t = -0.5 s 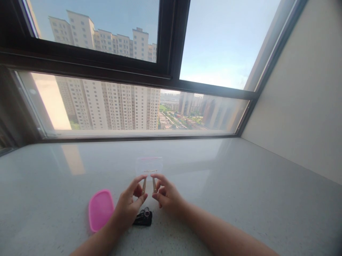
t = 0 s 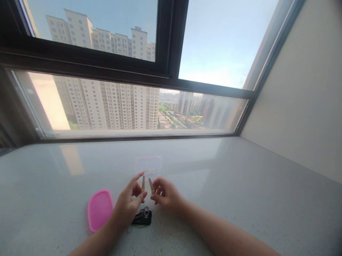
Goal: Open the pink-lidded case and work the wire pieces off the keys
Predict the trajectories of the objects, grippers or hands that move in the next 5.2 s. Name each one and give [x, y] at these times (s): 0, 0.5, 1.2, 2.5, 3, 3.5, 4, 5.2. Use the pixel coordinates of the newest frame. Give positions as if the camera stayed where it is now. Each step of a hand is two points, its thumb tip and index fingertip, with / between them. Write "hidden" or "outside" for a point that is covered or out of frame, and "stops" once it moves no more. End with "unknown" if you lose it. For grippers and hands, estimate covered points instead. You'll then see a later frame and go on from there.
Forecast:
left hand: [146, 190]/[145, 174] [150, 193]/[149, 191] [151, 193]/[150, 184] [150, 194]/[148, 176] stops
right hand: [149, 199]/[153, 188] [150, 194]/[154, 190] [149, 196]/[154, 190] [150, 198]/[150, 175] [150, 198]/[149, 178] [150, 194]/[151, 176] stops

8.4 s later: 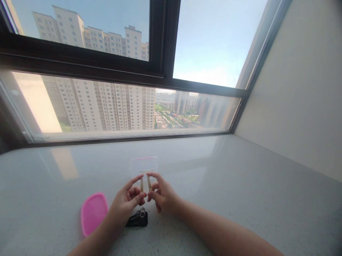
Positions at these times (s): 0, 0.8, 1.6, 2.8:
left hand: [146, 192]/[144, 176] [146, 193]/[144, 177] [147, 193]/[144, 177] [147, 194]/[148, 189]
right hand: [148, 194]/[148, 175] [148, 195]/[148, 175] [148, 195]/[148, 175] [145, 204]/[144, 179]

